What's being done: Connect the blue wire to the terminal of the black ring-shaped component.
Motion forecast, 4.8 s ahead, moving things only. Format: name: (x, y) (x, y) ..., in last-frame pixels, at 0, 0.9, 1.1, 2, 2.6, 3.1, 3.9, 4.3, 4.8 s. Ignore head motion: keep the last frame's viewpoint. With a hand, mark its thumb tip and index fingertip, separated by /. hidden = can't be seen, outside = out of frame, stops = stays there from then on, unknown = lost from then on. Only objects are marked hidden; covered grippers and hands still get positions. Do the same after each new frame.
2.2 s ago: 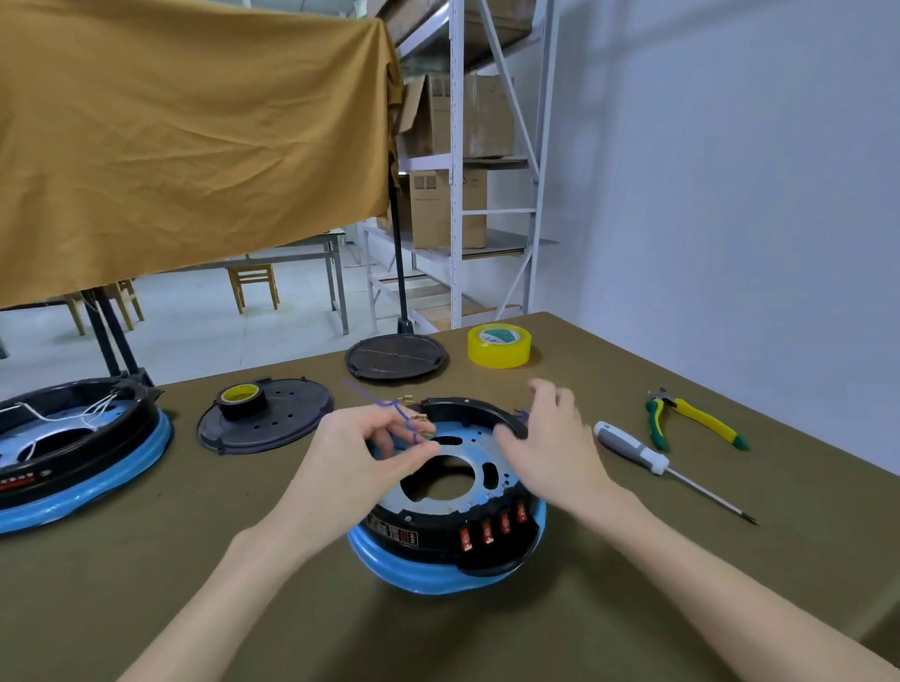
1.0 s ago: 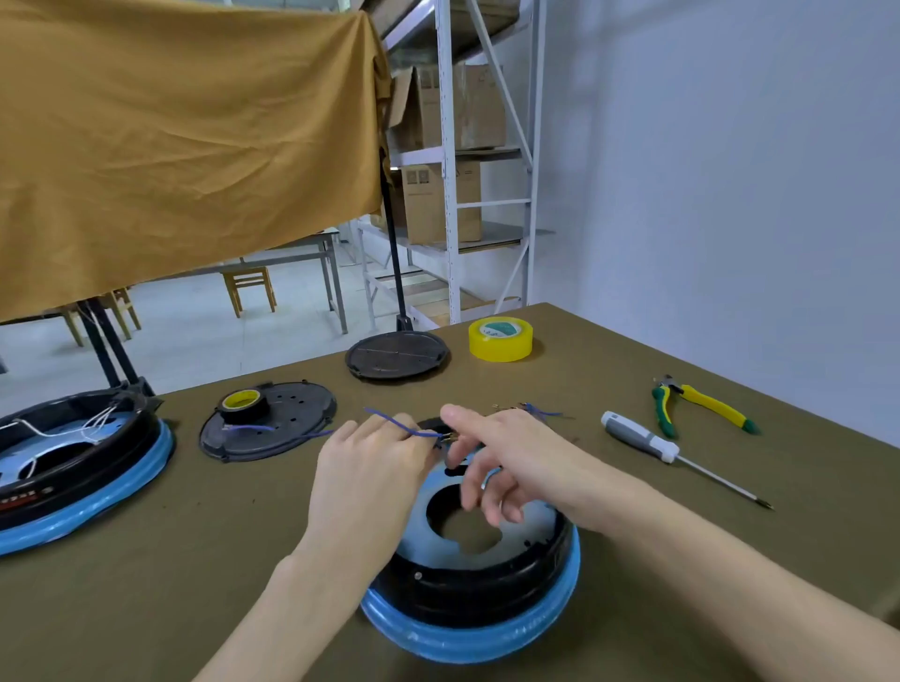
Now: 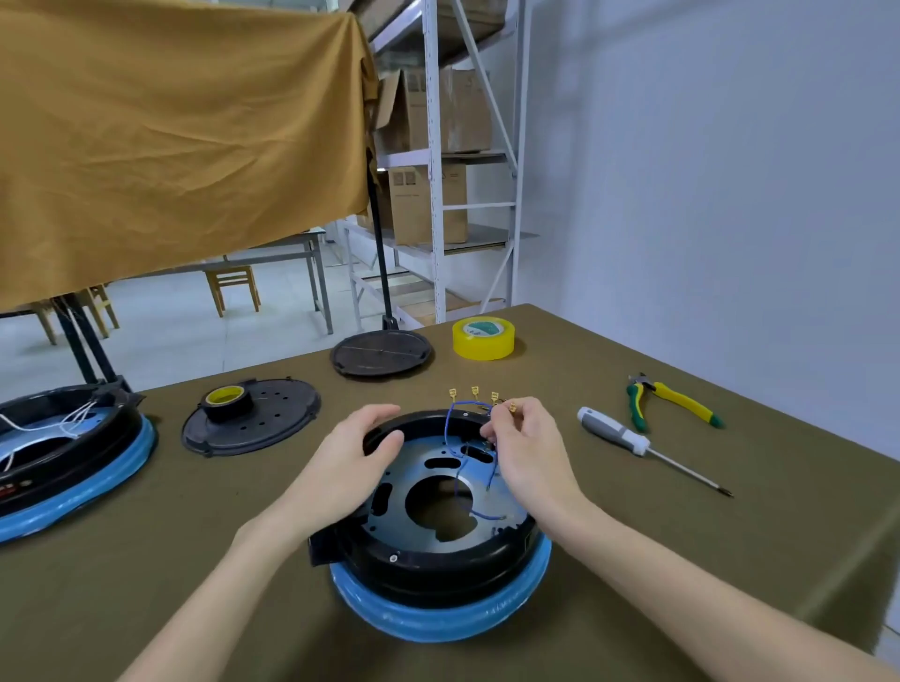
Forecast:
black ring-shaped component with blue base: (440, 523) (453, 539) (481, 568) (523, 582) (512, 539) (511, 534) (516, 538) stops
blue wire with brass terminals: (465, 453) (442, 436) (468, 415) (505, 524) (490, 522) (495, 534) (455, 505) (457, 503) (435, 519)
left hand: (397, 428)/(401, 402) (368, 472)/(395, 423) (400, 472)/(405, 462) (417, 492)/(432, 452) (406, 485)/(409, 449) (406, 481)/(424, 449) (403, 481)/(422, 464) (397, 482)/(419, 467) (394, 496)/(411, 474)
right hand: (501, 403)/(489, 418) (453, 377)/(440, 378) (467, 359)/(467, 351) (489, 480)/(491, 499) (448, 463)/(459, 482) (451, 468)/(466, 493) (449, 515)/(449, 516) (441, 511)/(439, 515) (439, 521)/(439, 526)

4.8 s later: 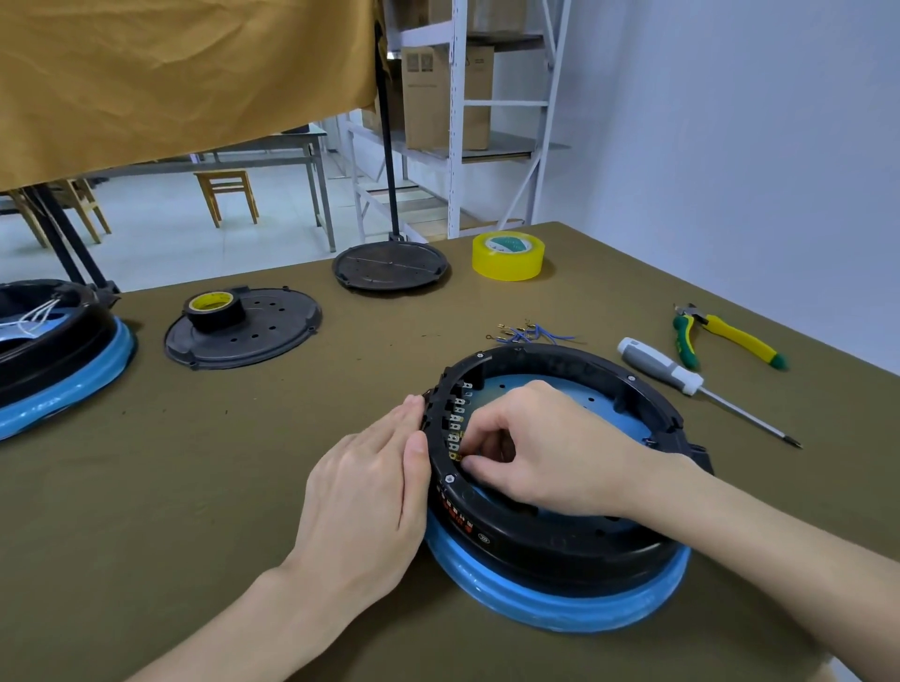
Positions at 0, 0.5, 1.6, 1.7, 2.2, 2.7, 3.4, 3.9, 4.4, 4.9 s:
blue wire with brass terminals: (458, 456) (457, 452) hidden hidden (496, 467) (502, 480) (486, 472) (488, 475) (588, 500) (588, 498)
left hand: (412, 428)/(429, 403) (421, 448)/(425, 416) (419, 445)/(430, 421) (420, 446)/(433, 423) (426, 447)/(446, 398) (428, 450)/(448, 402) (422, 437)/(446, 400) (424, 439)/(446, 402) (423, 442)/(446, 402) (417, 443)/(442, 405)
right hand: (463, 458)/(463, 464) (461, 453)/(464, 458) (459, 451)/(469, 468) (465, 451)/(470, 466) (476, 429)/(480, 424) (480, 432)/(484, 447) (475, 430)/(482, 447) (480, 420)/(498, 427) (488, 419)/(507, 422) (487, 416)/(501, 421)

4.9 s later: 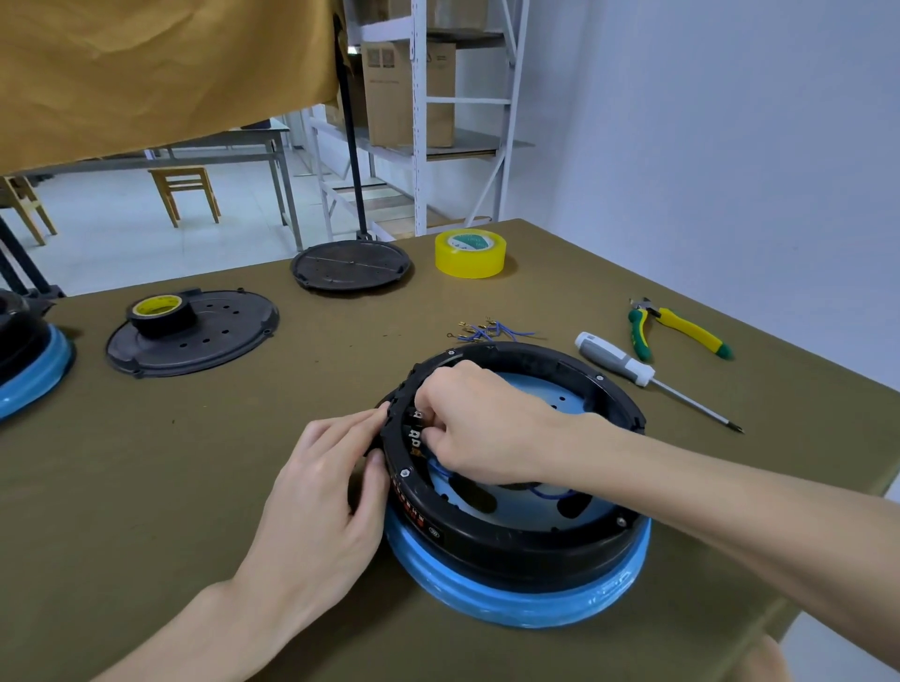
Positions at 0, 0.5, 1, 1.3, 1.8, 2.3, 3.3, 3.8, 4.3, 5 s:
blue wire with brass terminals: (541, 492) (536, 490) (529, 484) (525, 480) (522, 474) (532, 491) (541, 495) (517, 468) (514, 466) (530, 463)
right hand: (443, 415)/(457, 419) (440, 417)/(456, 417) (434, 424)/(449, 434) (432, 429)/(434, 440) (436, 423)/(446, 437) (436, 426)/(447, 446) (441, 420)/(461, 427) (450, 423)/(467, 436) (450, 446)/(447, 451) (448, 446)/(455, 447)

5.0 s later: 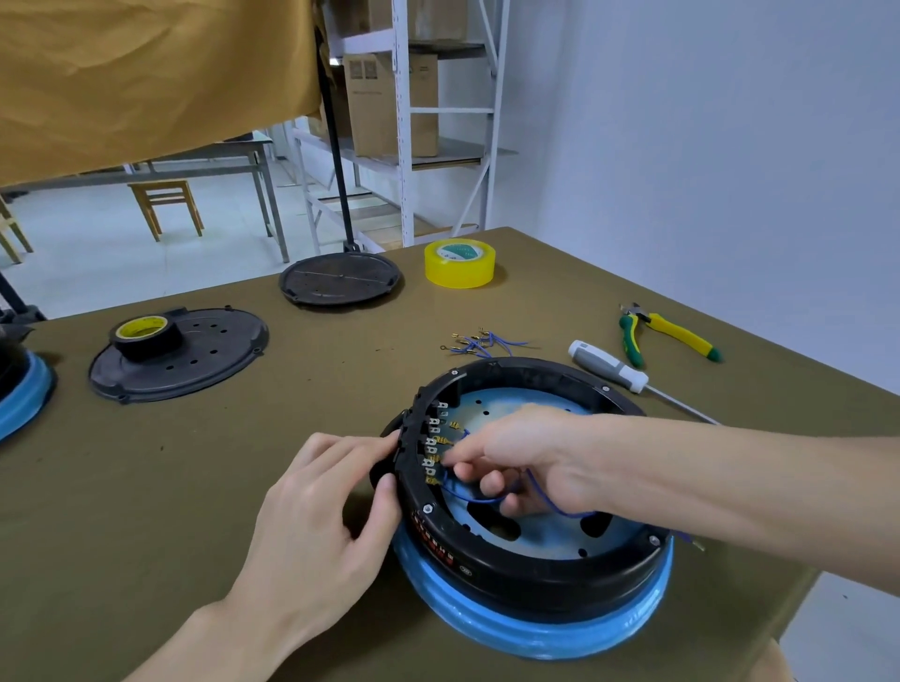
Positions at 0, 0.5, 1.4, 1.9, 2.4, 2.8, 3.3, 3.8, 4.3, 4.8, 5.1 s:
black ring-shaped component with blue base: (534, 503) (535, 505) (541, 502) (547, 501) (548, 502) (555, 503) stops
blue wire with brass terminals: (530, 478) (507, 490) (552, 494) (465, 487) (454, 479) (523, 493) (526, 494) (530, 488) (522, 499) (535, 478) (535, 476)
left hand: (385, 472)/(406, 435) (390, 474)/(407, 437) (398, 480)/(409, 429) (401, 484)/(412, 427) (404, 491)/(413, 429) (414, 461)/(427, 402) (430, 459)/(441, 395) (426, 458)/(433, 401) (430, 465)/(436, 406) (429, 464)/(424, 396) (426, 467)/(434, 401)
right hand: (447, 463)/(455, 465) (446, 463)/(446, 462) (445, 449)/(442, 462) (453, 445)/(454, 462) (453, 449)/(461, 467) (464, 429)/(464, 440) (454, 432)/(455, 449) (457, 435)/(462, 449) (452, 431)/(459, 449) (466, 413)/(474, 416) (460, 422)/(463, 431)

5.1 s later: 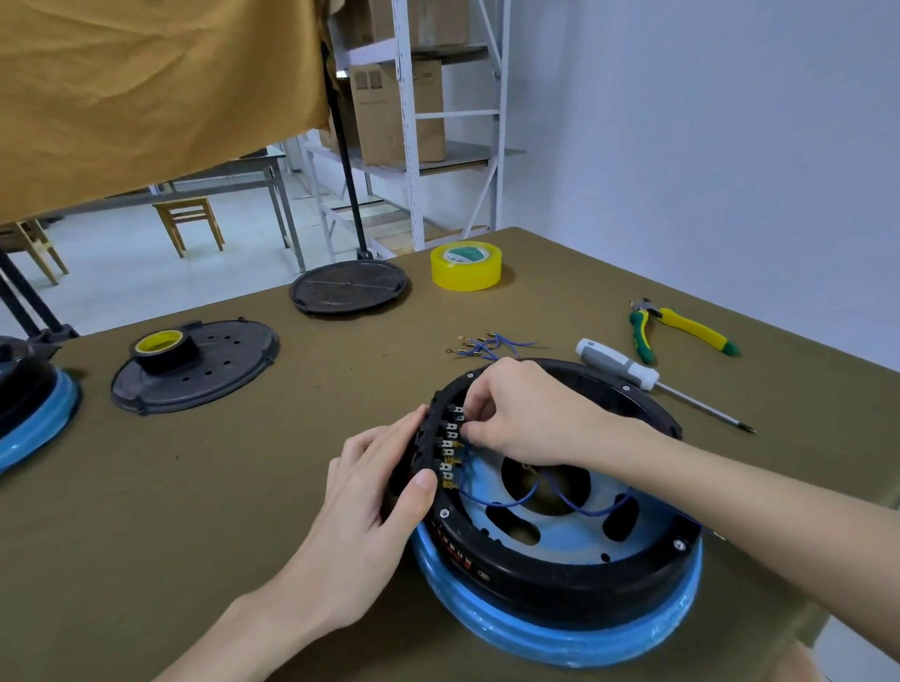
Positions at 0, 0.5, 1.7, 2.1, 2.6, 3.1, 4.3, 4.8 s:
black ring-shaped component with blue base: (558, 506) (557, 507) (558, 508) (558, 506) (558, 510) (551, 511) (554, 477) (553, 478)
blue wire with brass terminals: (540, 478) (538, 486) (541, 476) (542, 475) (541, 474) (533, 484) (540, 460) (540, 460)
yellow and green pliers: (667, 326) (667, 326) (667, 326) (667, 326) (667, 326) (667, 326) (627, 329) (591, 278)
left hand: (424, 471)/(433, 405) (427, 466)/(440, 403) (427, 467)/(444, 405) (427, 465)/(442, 401) (427, 467)/(441, 399) (422, 457)/(443, 397) (462, 400)/(483, 371) (465, 395)/(478, 371)
right hand: (463, 425)/(466, 434) (462, 424)/(466, 435) (465, 431)/(470, 435) (461, 430)/(472, 436) (465, 426)/(469, 436) (459, 421)/(467, 429) (619, 335)/(660, 327) (577, 288)/(601, 298)

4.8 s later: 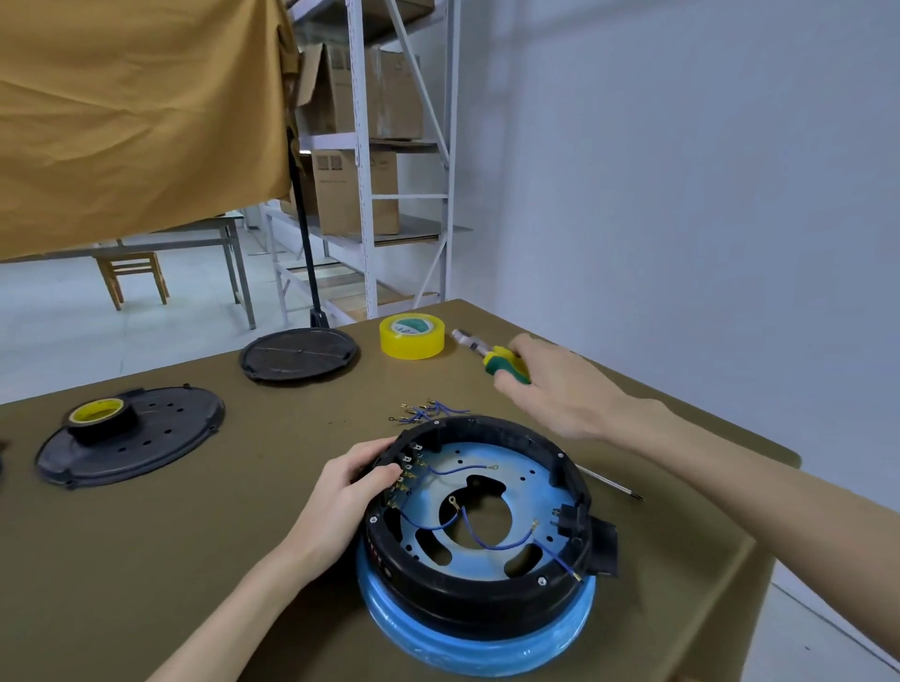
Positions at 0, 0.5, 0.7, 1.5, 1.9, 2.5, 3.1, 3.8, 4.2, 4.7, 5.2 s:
black ring-shaped component with blue base: (478, 539) (478, 546) (476, 545) (477, 545) (477, 546) (476, 548) (478, 546) (494, 544) stops
yellow and green pliers: (503, 363) (469, 470) (460, 477) (446, 483) (447, 483) (441, 490) (434, 489) (428, 498) (429, 497) (436, 500) (464, 499)
left hand: (401, 463)/(413, 440) (392, 467)/(407, 442) (392, 468)/(407, 443) (393, 469)/(405, 443) (391, 470)/(405, 445) (395, 473)/(409, 444) (393, 471)/(408, 447) (400, 480)/(399, 462) stops
right hand: (495, 370)/(516, 377) (463, 479)/(505, 461) (458, 488)/(493, 462) (510, 494)/(500, 485) (515, 490)/(501, 475) (522, 485)/(494, 490) (513, 483)/(495, 488) (521, 496)/(492, 499) (503, 493)/(478, 499) (505, 492)/(475, 490) (500, 500)/(503, 483)

